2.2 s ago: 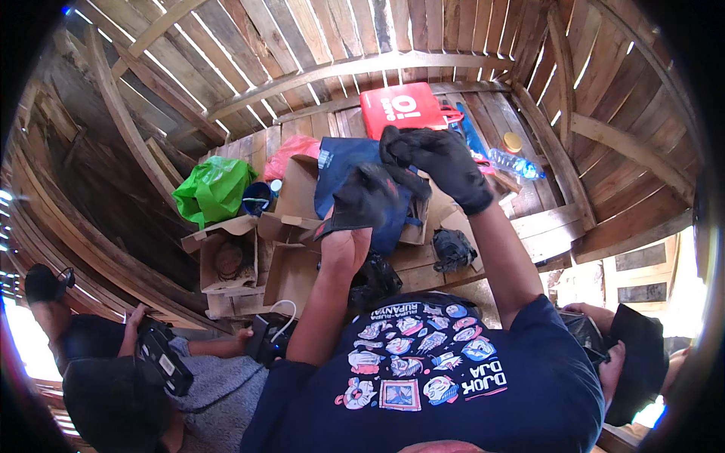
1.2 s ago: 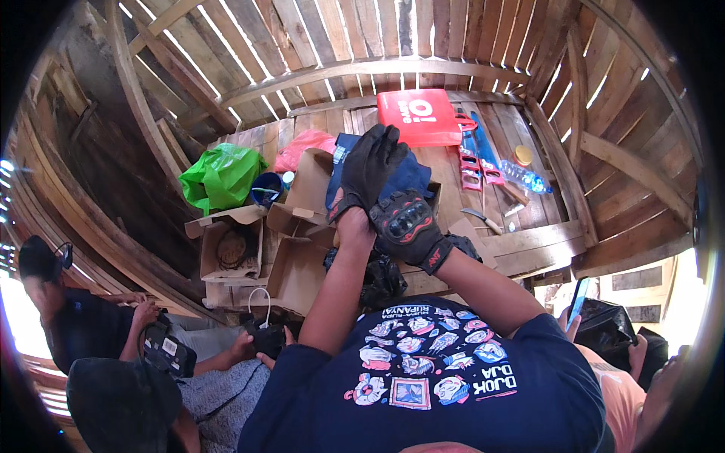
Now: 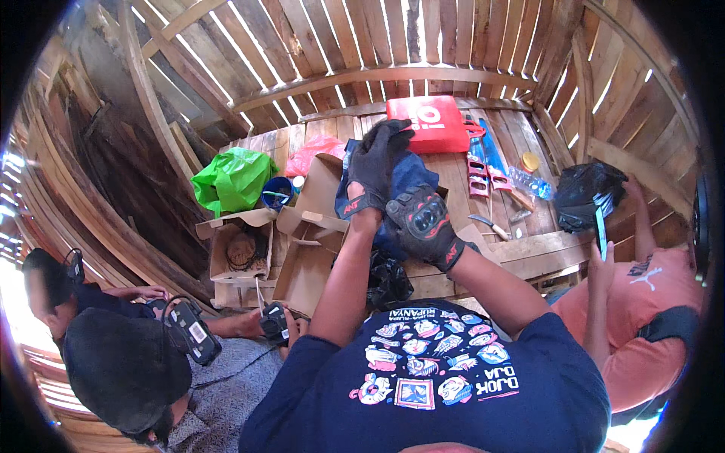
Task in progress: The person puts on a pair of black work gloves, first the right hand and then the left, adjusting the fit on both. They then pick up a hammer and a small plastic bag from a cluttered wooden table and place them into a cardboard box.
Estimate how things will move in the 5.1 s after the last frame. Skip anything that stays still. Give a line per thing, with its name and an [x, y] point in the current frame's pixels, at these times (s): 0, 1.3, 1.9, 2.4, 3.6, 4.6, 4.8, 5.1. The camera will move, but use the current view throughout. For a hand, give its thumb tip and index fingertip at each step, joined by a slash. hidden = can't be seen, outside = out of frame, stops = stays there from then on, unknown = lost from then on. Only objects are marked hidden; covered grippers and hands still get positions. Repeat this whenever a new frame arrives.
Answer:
left hand: [402, 139]/[404, 124] [345, 103]/[329, 70] [381, 89]/[352, 59] [377, 116]/[353, 95] [387, 110]/[391, 92] [419, 58]/[408, 45] [416, 65]/[417, 52] [414, 77]/[423, 79]
right hand: [388, 223]/[392, 213] [398, 190]/[403, 152] [382, 189]/[396, 156] [393, 163]/[398, 150] [394, 188]/[397, 175] [409, 150]/[417, 144] [409, 162]/[415, 156] [410, 172]/[415, 168]

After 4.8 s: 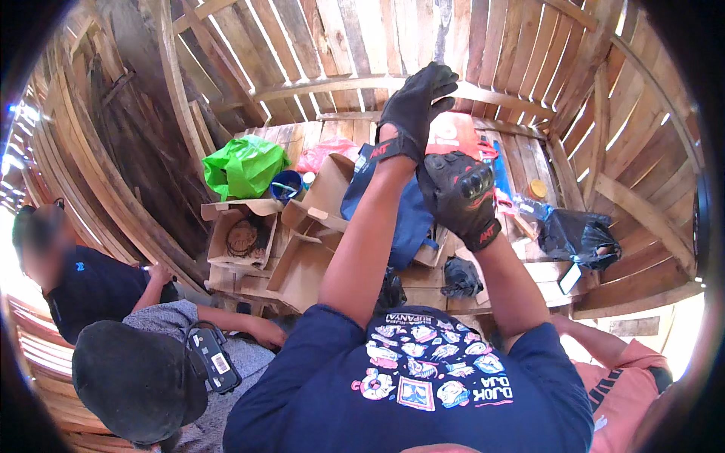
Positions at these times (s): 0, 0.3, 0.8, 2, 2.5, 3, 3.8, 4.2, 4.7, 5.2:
left hand: [444, 83]/[447, 70] [441, 94]/[449, 96] [455, 141]/[448, 122] [417, 249]/[427, 226] [452, 224]/[455, 205] [451, 242]/[454, 225] [355, 134]/[374, 132] [330, 116]/[355, 113] [371, 110]/[368, 93] [349, 96]/[384, 78]
right hand: [424, 173]/[430, 169] [423, 183]/[429, 181] [429, 218]/[423, 204] [409, 228]/[400, 220] [439, 227]/[429, 216] [425, 233]/[418, 226] [420, 220]/[423, 211] [378, 197]/[390, 167] [388, 203]/[389, 193] [385, 217]/[386, 212]

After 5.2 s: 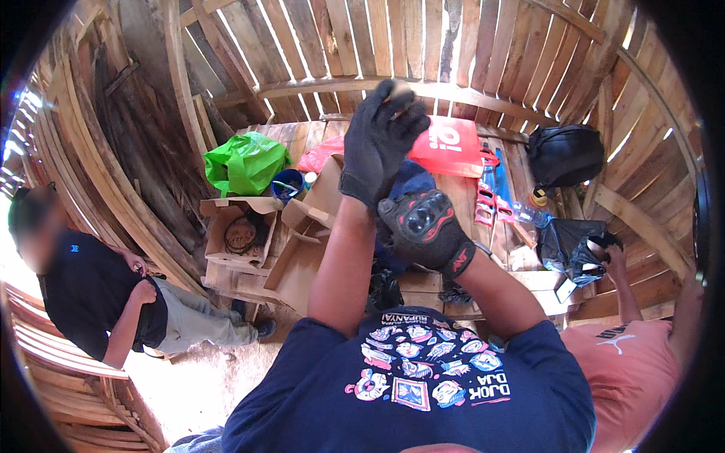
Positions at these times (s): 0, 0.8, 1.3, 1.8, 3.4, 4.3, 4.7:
left hand: [360, 98]/[395, 82] [394, 118]/[392, 111] [426, 127]/[418, 120] [389, 130]/[405, 113] [451, 257]/[462, 239] [436, 222]/[433, 214] [444, 230]/[445, 224]
right hand: [390, 222]/[391, 217] [392, 210]/[401, 195] [398, 224]/[399, 216] [382, 234]/[384, 228] [420, 273]/[410, 226] [399, 246]/[401, 209] [419, 245]/[403, 219]

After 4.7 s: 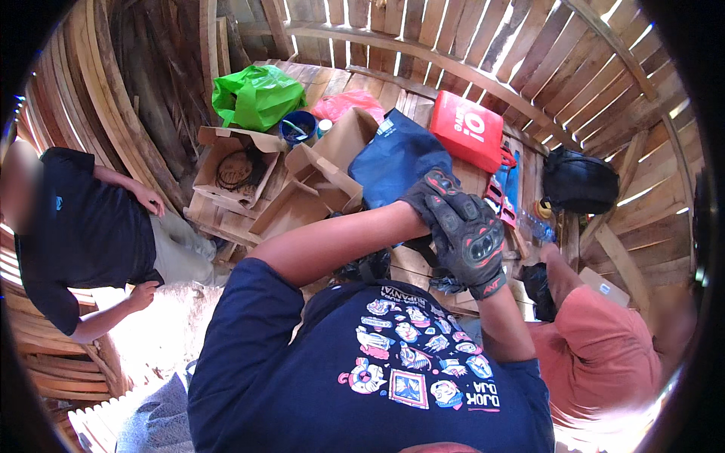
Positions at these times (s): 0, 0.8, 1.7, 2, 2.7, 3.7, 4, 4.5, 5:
black plastic bag: [365, 265] [365, 265] [365, 265] [365, 265] [365, 265] [365, 265] [365, 265] [350, 256] [354, 241]
left hand: [457, 217]/[459, 211] [487, 173]/[501, 162] [477, 188]/[488, 175] [471, 193]/[479, 184] [468, 219]/[478, 212] [370, 216]/[372, 195] [339, 241]/[343, 227] [374, 242]/[376, 241] [343, 223]/[345, 211]
right hand: [436, 229]/[429, 197] [449, 227]/[433, 195] [438, 248]/[426, 236] [437, 246]/[422, 226] [426, 218]/[433, 194] [421, 218]/[431, 192] [428, 268]/[429, 258] [353, 262]/[352, 245] [343, 260]/[341, 238]

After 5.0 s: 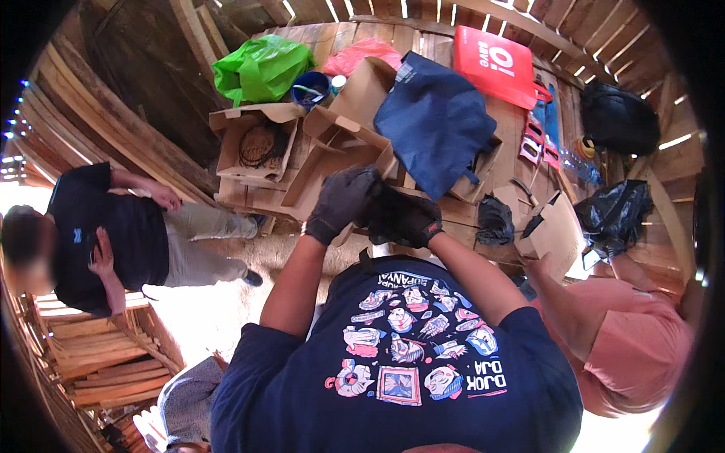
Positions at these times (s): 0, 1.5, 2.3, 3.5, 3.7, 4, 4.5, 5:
black plastic bag: [385, 213] [455, 220] [449, 228] [414, 92] stops
hammer with green and black handle: hidden [567, 229] [558, 213] [531, 215] [518, 204] [474, 184] [467, 197] [459, 190]
clear plastic wrapper: hidden [522, 205] [519, 202] [493, 225] [478, 212] [446, 191] [457, 169] [453, 162]
left hand: [374, 186]/[374, 173] [398, 217]/[398, 206] [387, 243]/[383, 238] [466, 229]/[463, 202] [481, 232]/[485, 217] [459, 203]/[457, 199] [439, 174]/[427, 154] [444, 174]/[445, 161]
right hand: [382, 221]/[376, 197] [569, 212]/[555, 220] [562, 198]/[550, 201] [554, 202]/[539, 198] [537, 191]/[520, 183] [488, 226]/[490, 214] [457, 206]/[458, 212] [452, 196]/[452, 197]

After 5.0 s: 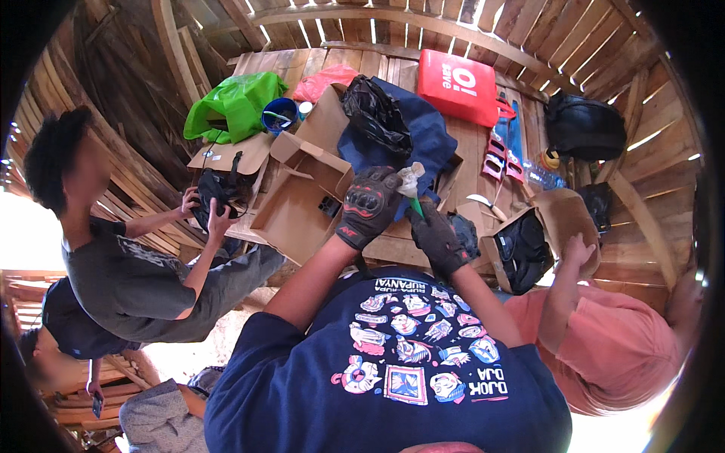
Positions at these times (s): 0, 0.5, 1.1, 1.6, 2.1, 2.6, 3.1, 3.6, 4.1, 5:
hammer with green and black handle: [416, 206] [417, 198] [413, 212] [401, 241] [394, 240] [423, 215] [410, 258] [413, 255] [460, 218] [401, 229]
clear plastic wrapper: [409, 180] [407, 173] [398, 182] [379, 206] [366, 210] [371, 185] [380, 227] [378, 207] [397, 184] hidden
left hand: [400, 191]/[400, 178] [390, 189]/[383, 185] [382, 194]/[378, 186] [374, 192]/[380, 190] [347, 180]/[346, 177] [382, 165]/[381, 147] [349, 150]/[369, 172] [333, 128]/[348, 135] [325, 195]/[342, 187] [397, 213]/[396, 205]
right hand: [410, 212]/[411, 214] [411, 201]/[413, 205] [411, 210]/[403, 215] [393, 249]/[390, 242] [374, 241]/[378, 232] [414, 211]/[410, 217] [394, 265]/[403, 257] [398, 264]/[406, 255] [459, 203]/[446, 208] [385, 235]/[388, 214]

